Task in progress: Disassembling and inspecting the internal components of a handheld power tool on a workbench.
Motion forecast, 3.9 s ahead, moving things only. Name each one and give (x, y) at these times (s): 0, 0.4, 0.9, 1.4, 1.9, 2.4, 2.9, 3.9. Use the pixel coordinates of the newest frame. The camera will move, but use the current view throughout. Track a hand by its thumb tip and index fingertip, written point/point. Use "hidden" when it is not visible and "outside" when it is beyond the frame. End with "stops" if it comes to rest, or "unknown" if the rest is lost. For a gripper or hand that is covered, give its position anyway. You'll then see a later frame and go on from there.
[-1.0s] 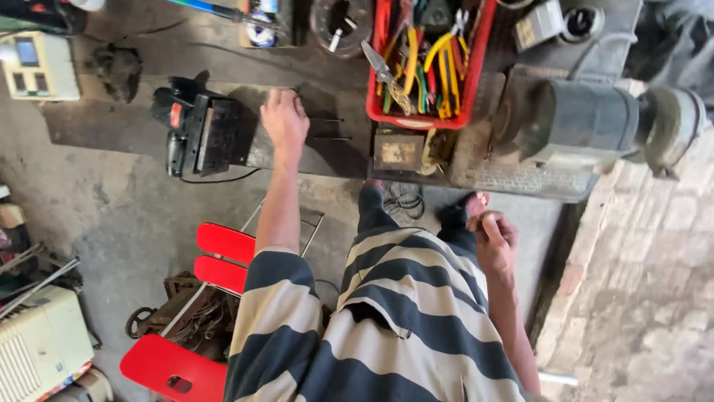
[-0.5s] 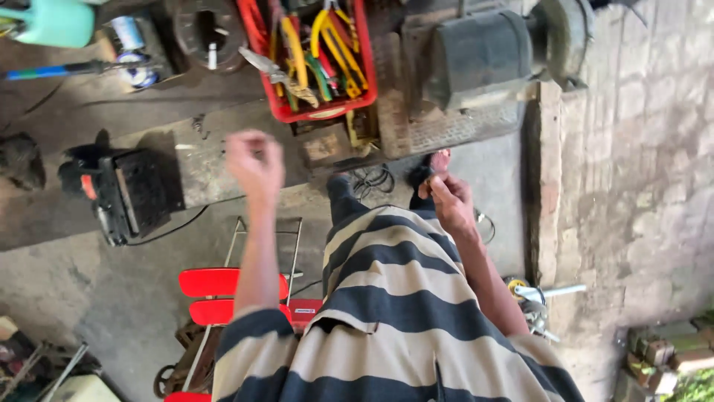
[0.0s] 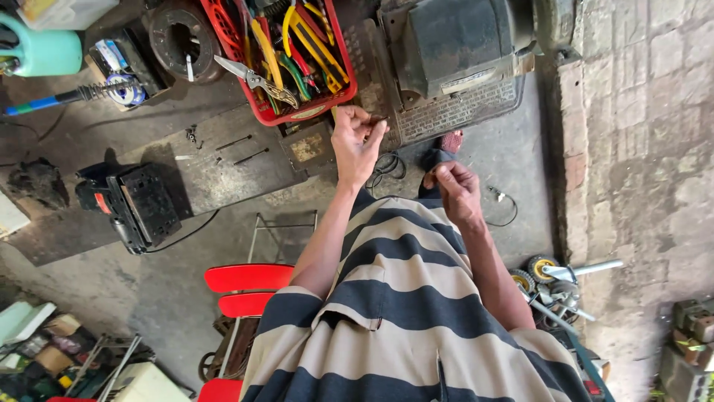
small dark screw: (373, 121) (379, 112) (373, 106) (371, 105) (397, 136) (271, 175) (186, 174) hidden
small metal part: (437, 169) (443, 166) (445, 167) (445, 167) (459, 130) (449, 101) hidden hidden
left hand: (382, 122)/(369, 117) (391, 113)/(373, 114) (385, 103)/(371, 109) (382, 100)/(369, 107) (397, 136)/(378, 144) (269, 174)/(260, 187) (189, 171)/(187, 180) (193, 171)/(188, 170)
right hand: (438, 166)/(431, 172) (445, 163)/(439, 170) (448, 162)/(442, 168) (450, 161)/(444, 167) (480, 121)/(469, 127) (473, 111)/(462, 112) (484, 102)/(479, 102) (441, 131)/(441, 132)

